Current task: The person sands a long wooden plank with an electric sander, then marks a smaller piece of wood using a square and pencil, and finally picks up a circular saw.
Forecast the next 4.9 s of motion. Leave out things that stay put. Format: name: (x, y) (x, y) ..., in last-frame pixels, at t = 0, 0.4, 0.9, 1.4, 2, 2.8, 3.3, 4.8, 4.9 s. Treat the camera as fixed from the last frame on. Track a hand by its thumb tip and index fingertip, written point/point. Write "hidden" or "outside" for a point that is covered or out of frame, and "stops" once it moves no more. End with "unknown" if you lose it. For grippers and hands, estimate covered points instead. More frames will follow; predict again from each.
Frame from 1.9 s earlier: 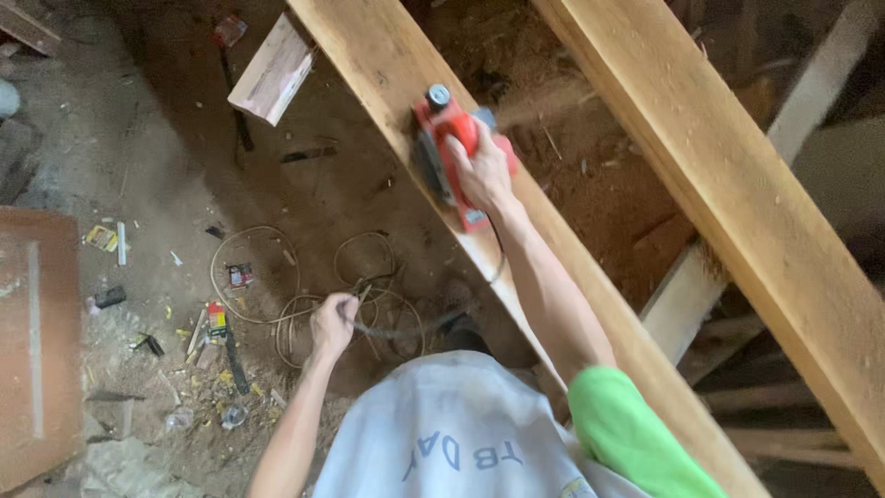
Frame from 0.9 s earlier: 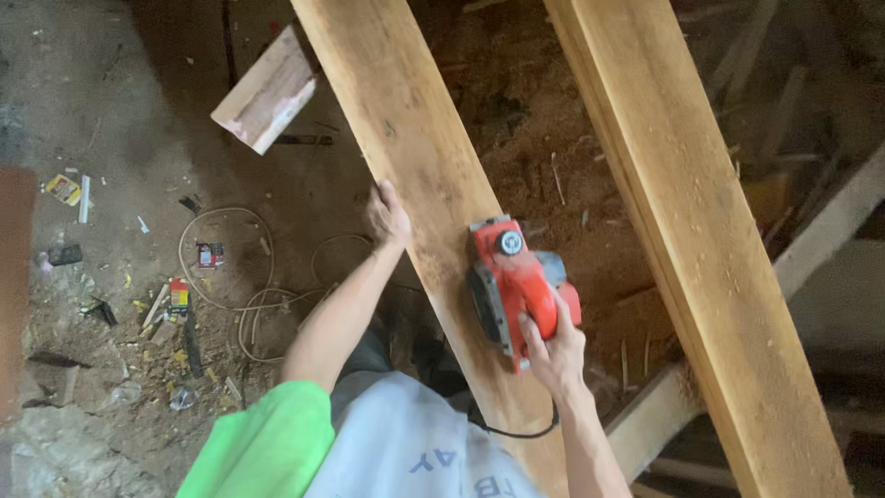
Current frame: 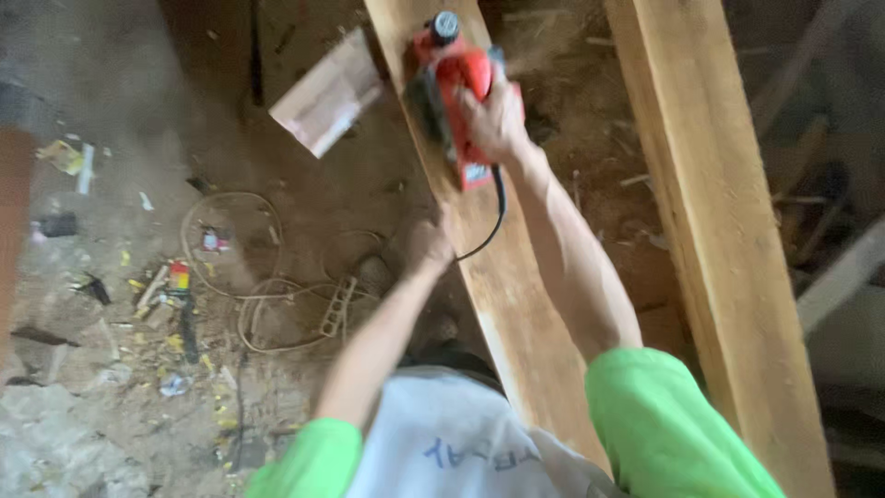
red electric planer with black cord: (459, 97) (515, 341) (436, 163) (408, 73) (495, 339) (523, 260) (558, 341) (587, 338) (576, 291)
left hand: (443, 209)/(442, 244) (399, 260)/(400, 270) (371, 262)/(379, 268) (347, 266)/(361, 268) (388, 271)/(393, 274) (421, 228)/(409, 213) (431, 165)/(405, 143) (422, 155)/(403, 134) (422, 156)/(404, 135)
right hand: (458, 95)/(471, 67) (522, 374)/(533, 333) (432, 170)/(450, 139) (406, 53)/(421, 29) (502, 367)/(511, 321) (519, 274)/(542, 237) (559, 367)/(580, 334) (587, 373)/(608, 339) (575, 323)/(595, 289)

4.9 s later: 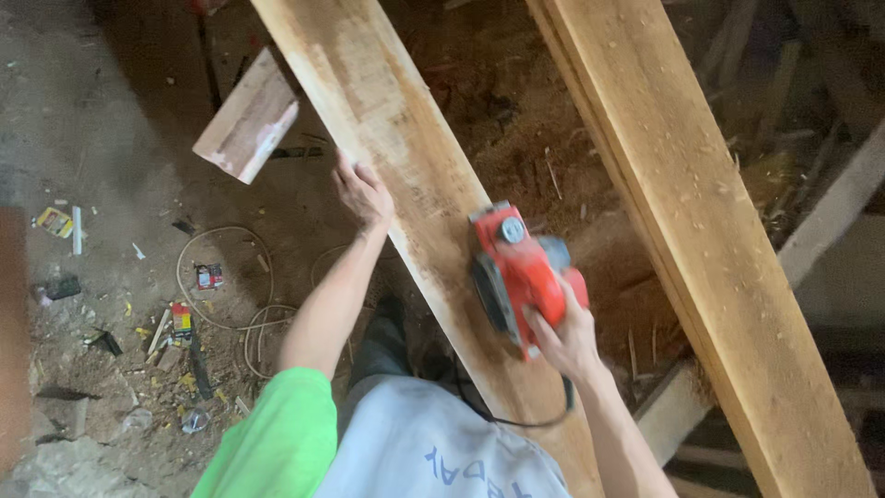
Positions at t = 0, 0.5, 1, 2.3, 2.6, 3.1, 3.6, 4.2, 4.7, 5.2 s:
red electric planer with black cord: (526, 277) (369, 49) (458, 275) (401, 235) (341, 96) (458, 236) (534, 338) (397, 66) outside (334, 50)
left hand: (358, 166)/(336, 148) (362, 166)/(344, 152) (401, 207)/(394, 195) (305, 234)/(319, 237) (305, 255)/(314, 254) (376, 205)/(360, 186) (388, 201)/(362, 181) (320, 70)/(295, 54) (302, 53)/(290, 41) (269, 80)/(268, 62)
right hand: (528, 310)/(546, 271) (362, 48)/(377, 14) (457, 299)/(470, 262) (402, 249)/(412, 213) (337, 97)/(349, 49) (460, 257)/(479, 211) (533, 363)/(559, 321) (394, 67)/(412, 24) outside (339, 44)/(343, 34)

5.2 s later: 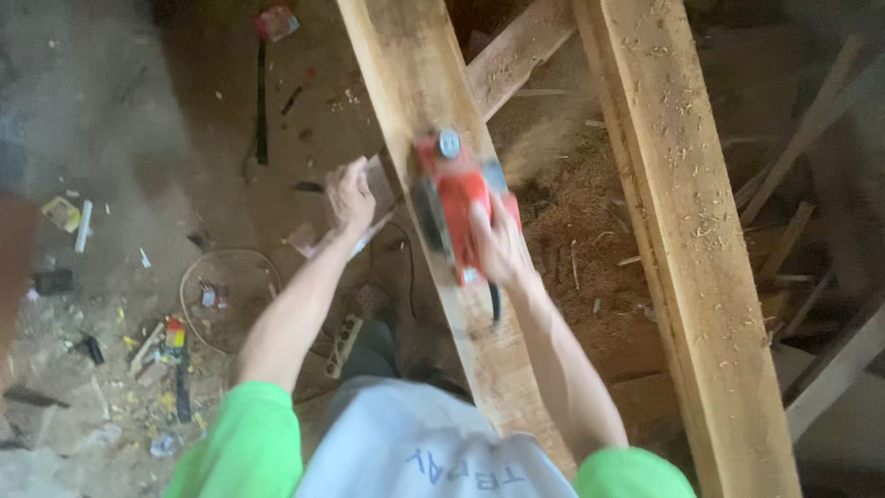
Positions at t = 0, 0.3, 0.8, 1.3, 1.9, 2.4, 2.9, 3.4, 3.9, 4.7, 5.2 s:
red electric planer with black cord: (462, 205) (467, 294) (380, 83) (434, 144) (493, 249) (430, 26) (507, 211) (445, 0) outside (542, 323) (504, 198)
left hand: (362, 176)/(366, 160) (353, 174)/(349, 166) (348, 183)/(341, 170) (346, 177)/(342, 169) (386, 140)/(376, 131) (389, 144)/(378, 133) (374, 108)/(362, 100) (377, 103)/(362, 95) (373, 104)/(360, 98) (388, 147)/(365, 128) (393, 155)/(375, 135)
right hand: (472, 207)/(471, 189) (483, 313)/(480, 280) (377, 58)/(386, 43) (436, 140)/(453, 112) (501, 266)/(514, 236) (424, 8)/outside (509, 224)/(530, 198) outside outside (564, 360)/(565, 330) (519, 211)/(522, 189)

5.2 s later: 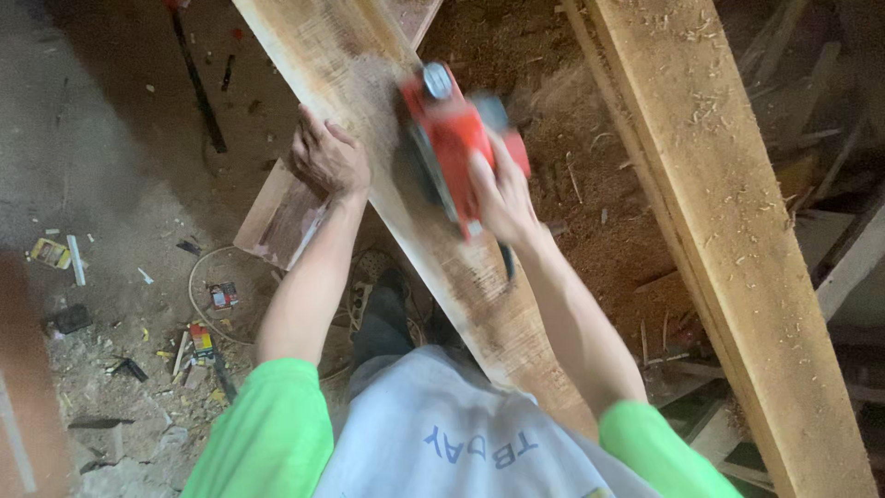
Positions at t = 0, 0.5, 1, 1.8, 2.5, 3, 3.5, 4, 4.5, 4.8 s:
red electric planer with black cord: (458, 147) (383, 77) (470, 317) (347, 136) (264, 23) outside outside outside outside outside
left hand: (330, 123)/(301, 105) (326, 135)/(308, 111) (431, 306)/(428, 301) (324, 334)/(319, 327) (200, 274)/(211, 275) (123, 155)/(142, 162) (38, 49)/(59, 61) (169, 83)/(165, 83) outside outside
right hand: (476, 160)/(477, 130) (386, 57)/(388, 30) (487, 335)/(479, 301) (335, 106)/(335, 88) outside outside outside outside outside outside

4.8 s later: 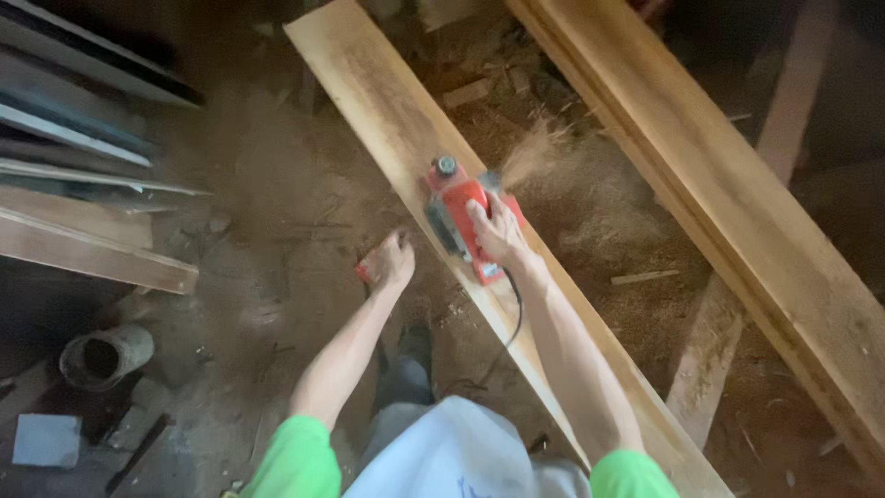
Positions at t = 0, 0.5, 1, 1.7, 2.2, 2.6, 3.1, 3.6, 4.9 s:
red electric planer with black cord: (469, 217) (415, 113) (543, 277) (438, 123) (481, 156) (578, 281) (454, 134) (454, 191) (292, 15)
left hand: (409, 238)/(403, 233) (412, 214)/(405, 213) (419, 221)/(400, 206) (425, 225)/(394, 197) (423, 216)/(398, 185) (418, 222)/(395, 193) (420, 225)/(390, 196) (405, 236)/(391, 223) (320, 202)/(316, 200)
right hand: (470, 205)/(475, 192) (414, 103)/(422, 90) (556, 290)/(558, 266) (437, 112)/(446, 100) (482, 161)/(492, 134) (589, 309)/(600, 278) (450, 133)/(461, 116) (457, 199)/(466, 174) outside

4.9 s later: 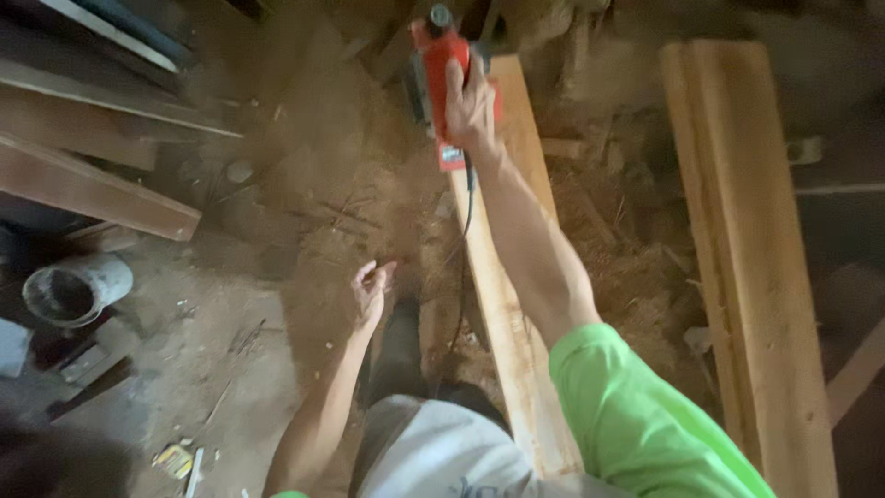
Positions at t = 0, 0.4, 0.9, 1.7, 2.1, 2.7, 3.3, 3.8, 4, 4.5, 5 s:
red electric planer with black cord: (451, 86) (472, 200) (508, 363) (488, 100) (558, 304) (585, 326) (521, 73) (545, 129) (572, 222) (600, 408) (541, 180)
left hand: (384, 267)/(379, 259) (404, 275)/(398, 265) (414, 302)/(408, 293) (412, 260)/(407, 248) (482, 266)/(472, 221) (481, 271)/(467, 223) (488, 280)/(472, 231) (478, 275)/(466, 230) (486, 272)/(471, 224) (478, 269)/(464, 219) (480, 269)/(471, 222)
right hand: (455, 70)/(464, 56) (483, 196)/(486, 175) (522, 383)/(529, 349) (494, 82)/(510, 63) (570, 321)/(584, 295) (597, 345)/(607, 318) (531, 48)/(540, 33) (555, 112)/(570, 91) (586, 225)/(592, 200) (618, 440)/(622, 403) (551, 168)/(555, 149)

